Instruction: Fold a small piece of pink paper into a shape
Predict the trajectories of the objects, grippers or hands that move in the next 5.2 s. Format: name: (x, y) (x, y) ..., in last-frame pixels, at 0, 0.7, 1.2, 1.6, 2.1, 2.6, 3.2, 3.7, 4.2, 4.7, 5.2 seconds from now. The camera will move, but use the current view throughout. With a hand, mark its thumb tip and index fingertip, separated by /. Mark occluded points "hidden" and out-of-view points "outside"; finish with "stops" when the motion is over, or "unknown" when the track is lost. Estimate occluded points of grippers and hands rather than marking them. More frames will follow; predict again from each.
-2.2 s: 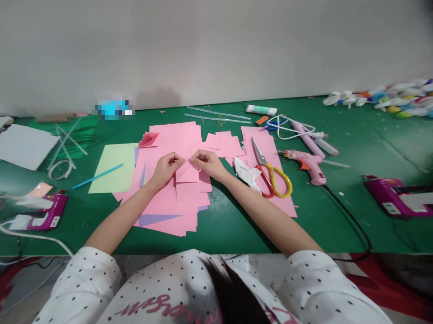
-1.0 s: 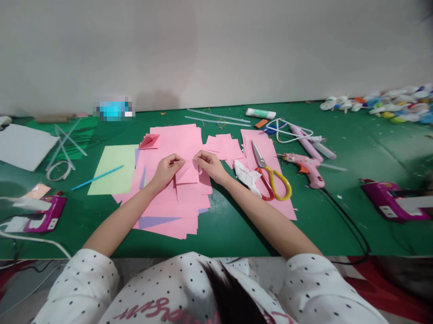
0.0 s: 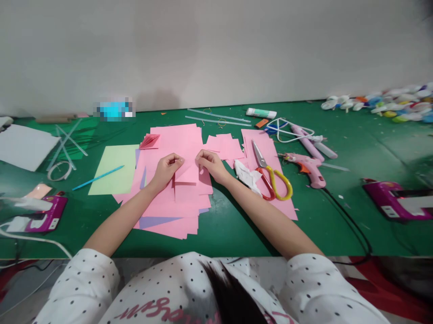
left hand: (185, 160)/(182, 164) (186, 161)/(183, 165) (185, 162)/(184, 165) (184, 162)/(182, 165) (183, 163)/(181, 165) (183, 163)/(181, 165) (184, 163)/(182, 165) (183, 162)/(181, 164) (181, 161)/(180, 162) (183, 167)/(182, 168) (178, 167)/(177, 168)
right hand: (195, 159)/(198, 162) (191, 162)/(194, 164) (191, 163)/(194, 165) (195, 162)/(197, 164) (195, 161)/(197, 163) (194, 162)/(196, 164) (187, 164)/(187, 166) (193, 164)/(195, 164) (194, 159)/(196, 160) (186, 166)/(189, 167) (191, 160)/(195, 161)

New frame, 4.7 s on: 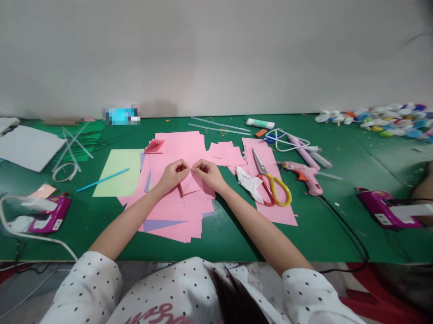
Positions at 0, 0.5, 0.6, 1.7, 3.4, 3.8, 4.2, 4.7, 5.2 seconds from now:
pink paper strip: (191, 182) (196, 178) (202, 172) (197, 171) (186, 180) (186, 179) (186, 175) (190, 169) (190, 168)
left hand: (188, 171)/(187, 172) (184, 171)/(182, 172) (182, 169)/(181, 170) (187, 172)/(192, 159) (187, 164)/(181, 151) (187, 163)/(183, 153) (186, 158)/(185, 158) (191, 148)/(188, 152) (190, 151)/(189, 156)
right hand: (191, 170)/(193, 171) (196, 164)/(199, 166) (200, 162)/(203, 163) (200, 162)/(202, 163) (191, 168)/(191, 161) (191, 167)/(191, 162) (192, 160)/(193, 161) (195, 150)/(195, 155) (194, 151)/(193, 153)

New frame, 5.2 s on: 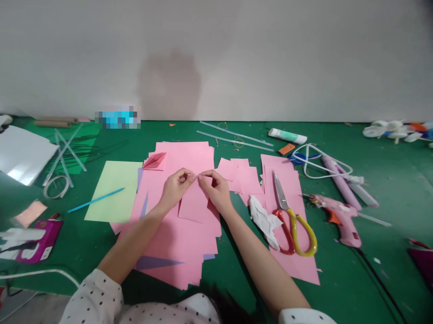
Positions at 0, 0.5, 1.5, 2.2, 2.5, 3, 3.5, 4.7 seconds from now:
right hand: (199, 177)/(199, 178) (200, 176)/(199, 178) (201, 177)/(201, 179) (204, 183)/(205, 184) (207, 182)/(208, 183) (207, 181)/(209, 182) (202, 182)/(204, 183) (207, 181)/(209, 182)

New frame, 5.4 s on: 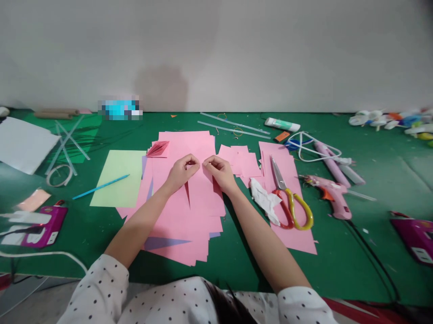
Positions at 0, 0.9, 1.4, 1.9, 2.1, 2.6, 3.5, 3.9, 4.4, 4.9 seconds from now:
pink paper strip: (201, 187) (203, 175) (203, 178) (209, 170) (212, 166) (210, 146) (199, 164) (204, 160) (210, 169) (206, 177)
left hand: (198, 166)/(198, 168) (200, 162)/(199, 154) (199, 161)/(204, 156) (197, 156)/(200, 151) (197, 161)/(199, 151) (198, 160)/(198, 159) (195, 155)/(195, 161) (180, 146)/(189, 154) (184, 147)/(192, 154) (201, 159)/(199, 165)
right hand: (204, 164)/(205, 167) (214, 155)/(215, 161) (208, 159)/(209, 159) (214, 158)/(216, 152) (217, 156)/(216, 151) (215, 154)/(217, 153) (203, 159)/(204, 160) (215, 155)/(214, 160) (216, 153)/(219, 163) (211, 155)/(213, 161)

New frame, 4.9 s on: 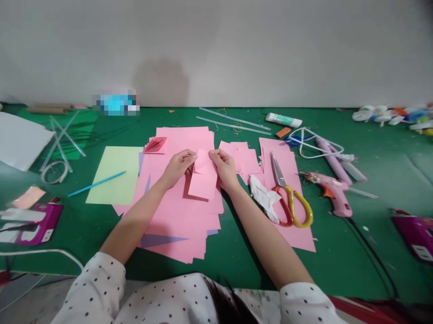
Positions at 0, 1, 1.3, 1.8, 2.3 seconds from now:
pink paper strip: (204, 174) (198, 168) (198, 167) (194, 172) (198, 172)
right hand: (209, 151)/(211, 158) (208, 160)/(210, 161) (210, 158)/(212, 159) (199, 161)/(202, 164) (205, 162)/(206, 163)

